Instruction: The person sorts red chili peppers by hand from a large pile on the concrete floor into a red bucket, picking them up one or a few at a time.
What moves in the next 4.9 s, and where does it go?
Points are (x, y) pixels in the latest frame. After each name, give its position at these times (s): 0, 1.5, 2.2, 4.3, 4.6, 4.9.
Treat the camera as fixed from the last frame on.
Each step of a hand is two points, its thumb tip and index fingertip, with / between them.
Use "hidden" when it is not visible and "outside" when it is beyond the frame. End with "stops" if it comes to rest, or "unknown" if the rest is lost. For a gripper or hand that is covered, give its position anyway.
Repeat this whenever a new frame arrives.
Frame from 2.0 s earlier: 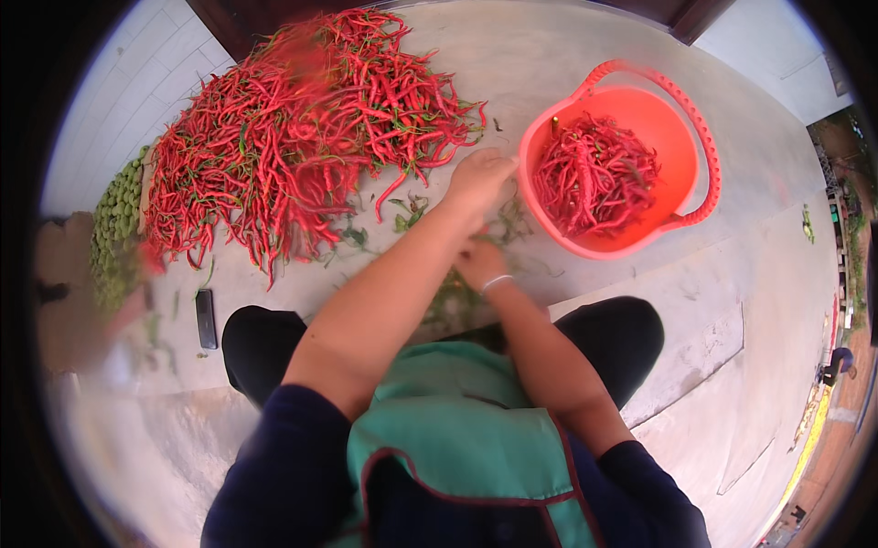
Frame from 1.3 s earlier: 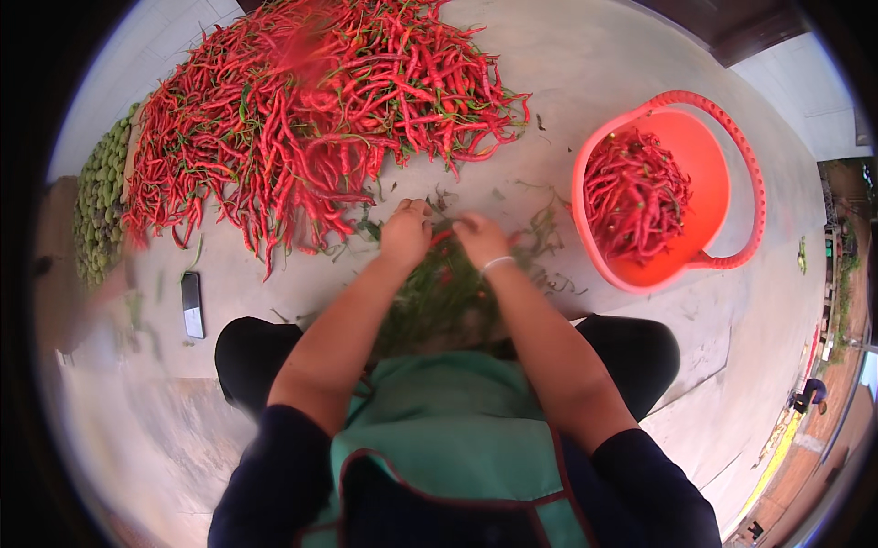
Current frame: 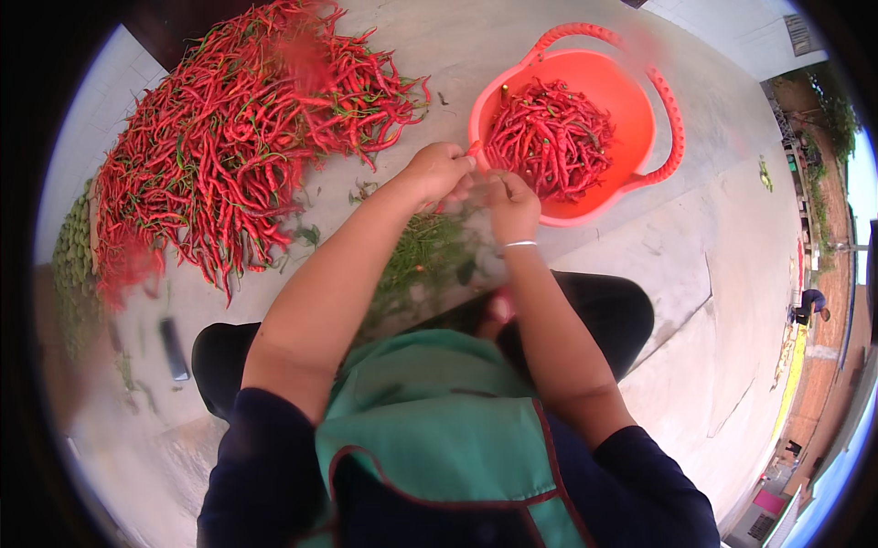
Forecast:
pile of green chili stems: (418, 258) (397, 334) hidden hidden hidden hidden
heap of red chili peppers: (322, 96) (322, 96) (269, 129) (326, 146) stops
bunch of red chili peppers: hidden hidden hidden (355, 288) (352, 289) (336, 279)
left hand: (474, 160)/(471, 173) (371, 329)/(365, 317) (214, 149)/(182, 156) (364, 297)/(370, 274) (361, 294)/(373, 284) (349, 278)/(357, 275)
right hand: (489, 179)/(482, 180) (432, 284)/(428, 263) (315, 78)/(344, 48) (364, 279)/(355, 261) (365, 266)/(358, 262) (382, 282)/(380, 268)

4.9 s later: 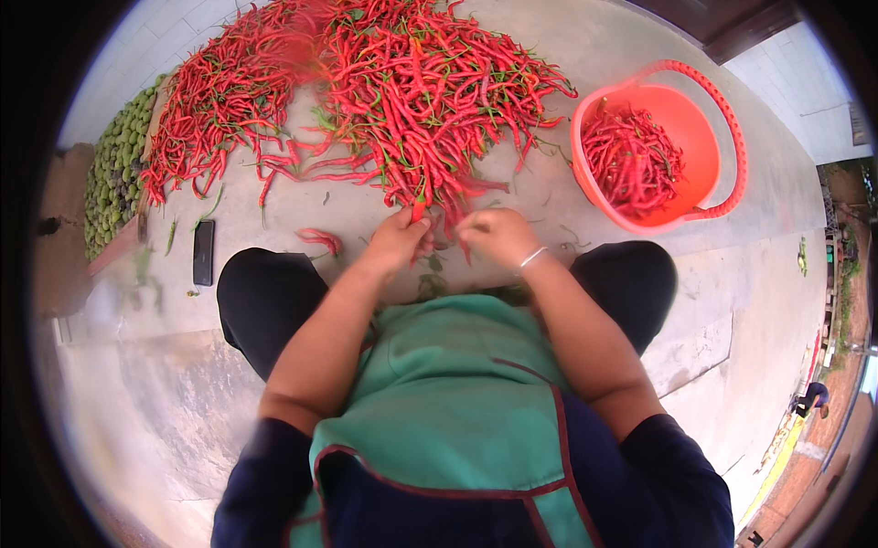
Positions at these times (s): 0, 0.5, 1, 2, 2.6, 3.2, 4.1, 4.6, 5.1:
bunch of red chili peppers: (417, 219) (421, 276) (334, 255) (409, 242) (427, 234) (616, 139) hidden hidden hidden
curved red chili pepper: (321, 237) (321, 237) (330, 254) hidden hidden hidden hidden hidden hidden
bunch of red chili peppers: hidden hidden hidden hidden hidden hidden (474, 216) (454, 225) (441, 252)
left hand: (432, 221)/(438, 222) (447, 253)/(448, 267) (324, 248)/(327, 238) (423, 239)/(418, 236) (445, 229)/(444, 228) (612, 109)/(594, 119) (451, 219)/(461, 186) (472, 213)/(479, 219) (468, 223)/(469, 236)
right hand: (463, 233)/(462, 222) (444, 241)/(443, 238) (458, 283)/(450, 273) (484, 268)/(481, 267) (455, 202)/(450, 200) (509, 242)/(514, 243) (475, 225)/(488, 214) (488, 196)/(476, 190) (471, 207)/(468, 200)

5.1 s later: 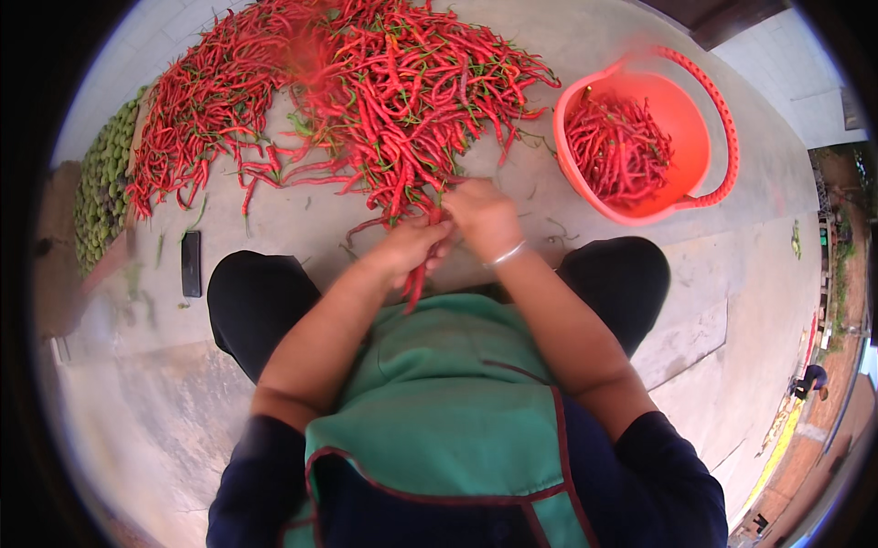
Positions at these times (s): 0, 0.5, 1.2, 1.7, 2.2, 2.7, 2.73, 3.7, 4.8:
bunch of red chili peppers: (423, 253) (414, 276) (388, 214) (364, 186) (411, 238) (403, 244) (403, 244) (374, 228) (370, 227)
long red chili pepper: hidden hidden hidden (463, 124) (434, 235) (425, 247) (425, 247) hidden hidden
left hand: (450, 222)/(451, 235) (442, 261)/(439, 273) (394, 222)/(388, 210) (377, 166)/(385, 165) (427, 213)/(446, 209) (422, 223)/(441, 210) (422, 222)/(442, 213) (390, 206)/(386, 208) (387, 210)/(387, 211)
right hand: (452, 205)/(449, 198) (445, 236)/(446, 244) (406, 220)/(404, 215) (502, 113)/(496, 113) (456, 185)/(441, 184) (442, 198)/(429, 203) (441, 198)/(430, 204) (431, 207)/(435, 204) (446, 239)/(449, 229)

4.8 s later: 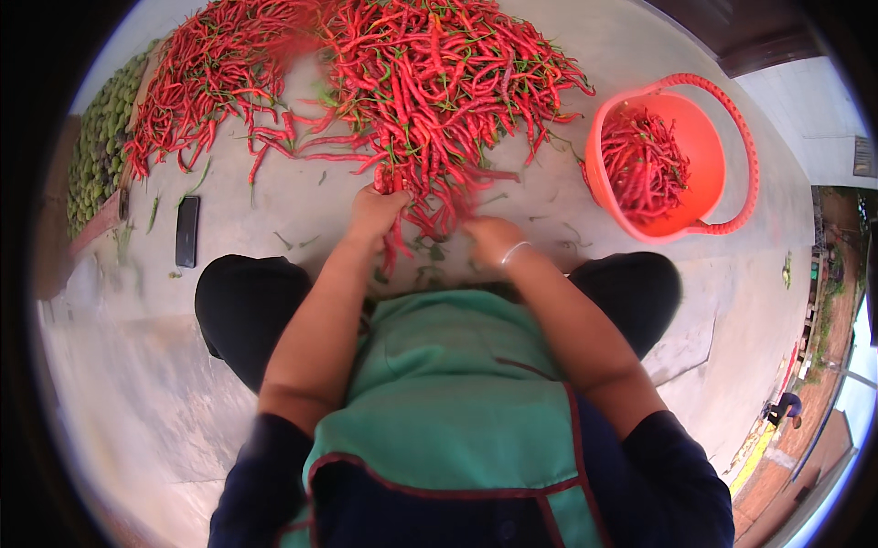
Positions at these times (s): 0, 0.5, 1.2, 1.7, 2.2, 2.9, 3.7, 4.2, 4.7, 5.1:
bunch of red chili peppers: (391, 212) (399, 213) (440, 212) (422, 203) (440, 221) (441, 226) (642, 157) hidden hidden hidden
bunch of red chili peppers: hidden hidden hidden hidden hidden hidden hidden (433, 235) (514, 167) (491, 198)
left hand: (410, 197)/(411, 198) (414, 196)/(412, 194) (467, 205)/(464, 191) (444, 181)/(441, 171) (455, 199)/(459, 189) (462, 212)/(462, 199) (650, 123)/(626, 132) (443, 212)/(445, 207) (503, 171)/(501, 164) (468, 205)/(502, 194)
right hand: (466, 233)/(469, 223) (457, 206)/(467, 208) (487, 176)/(479, 184) (476, 179)/(475, 199) (476, 187)/(472, 201) (471, 189)/(468, 186) (508, 234)/(506, 231) (526, 181)/(533, 172) (536, 191)/(538, 190) (513, 163)/(497, 162)

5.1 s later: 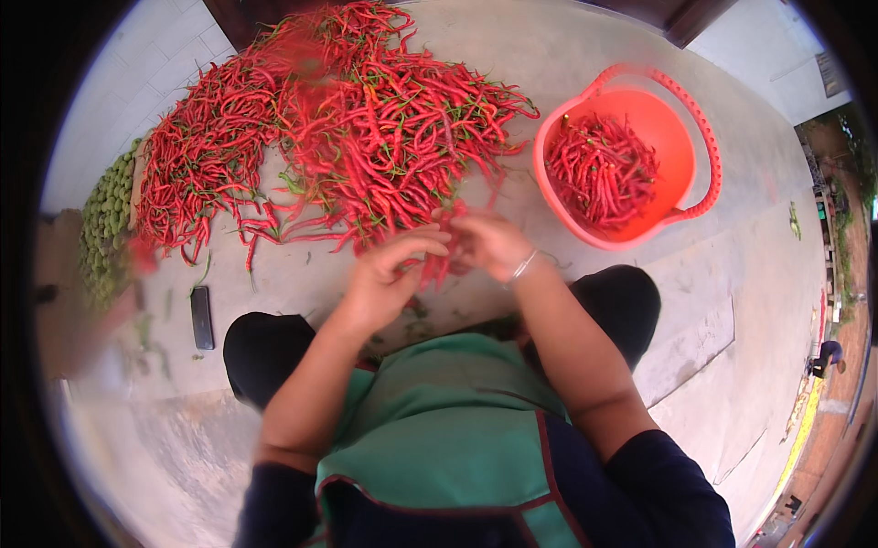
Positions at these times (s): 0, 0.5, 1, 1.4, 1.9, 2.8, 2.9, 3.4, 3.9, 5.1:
bunch of red chili peppers: (439, 253) (420, 281) (418, 301) (421, 299) (402, 281) (399, 277) (374, 270) (398, 275) (411, 287) (476, 239)
left hand: (418, 265)/(441, 250) (433, 289)/(439, 276) (436, 297)/(442, 297) (439, 287)/(445, 295) (420, 272)/(421, 274) (410, 261)/(413, 269) (389, 253)/(392, 259) (410, 249)/(412, 256) (432, 277)/(431, 274) (499, 203)/(498, 207)
right hand: (456, 215)/(443, 217) (430, 251)/(426, 262) (433, 259)/(428, 273) (438, 257)/(438, 261) (487, 269)/(480, 261) (467, 270)/(463, 266) (459, 259)/(458, 255) (448, 246)/(452, 249) (433, 256)/(435, 252) (490, 265)/(495, 262)

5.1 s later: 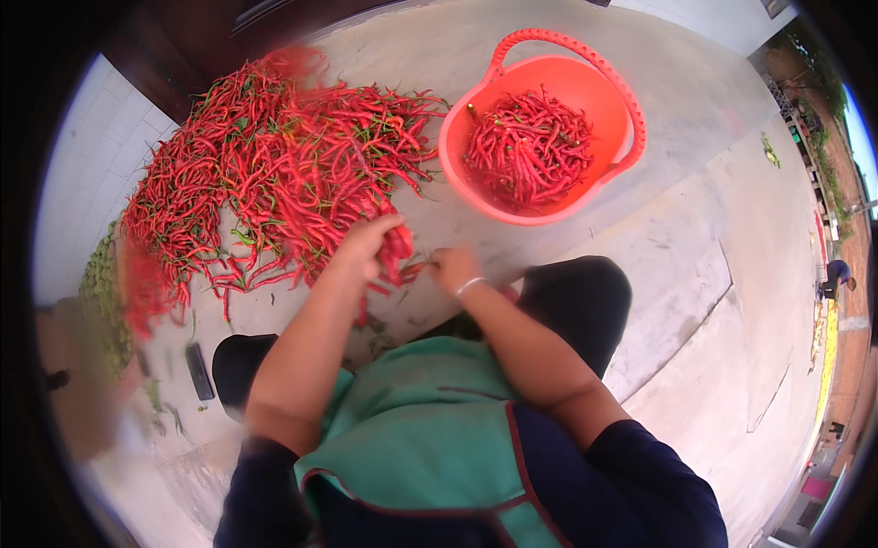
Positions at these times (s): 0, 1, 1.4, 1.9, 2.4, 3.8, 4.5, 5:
bunch of red chili peppers: hidden (368, 310) (357, 297) (368, 303) (366, 331) (350, 307) (338, 329) (351, 319)
left hand: (405, 211)/(408, 214) (354, 306)/(352, 308) (352, 275)/(361, 275) (367, 297)/(371, 299) (372, 311)/(381, 319) (363, 304)/(352, 294) (349, 313)/(340, 316) (358, 306)/(358, 305)
right hand: (426, 270)/(432, 266) (389, 287)/(394, 272) (362, 291)/(371, 282) (363, 283)/(370, 290) (371, 302)/(374, 301) (354, 293)/(355, 288) (373, 301)/(374, 294) (355, 298)/(354, 295)

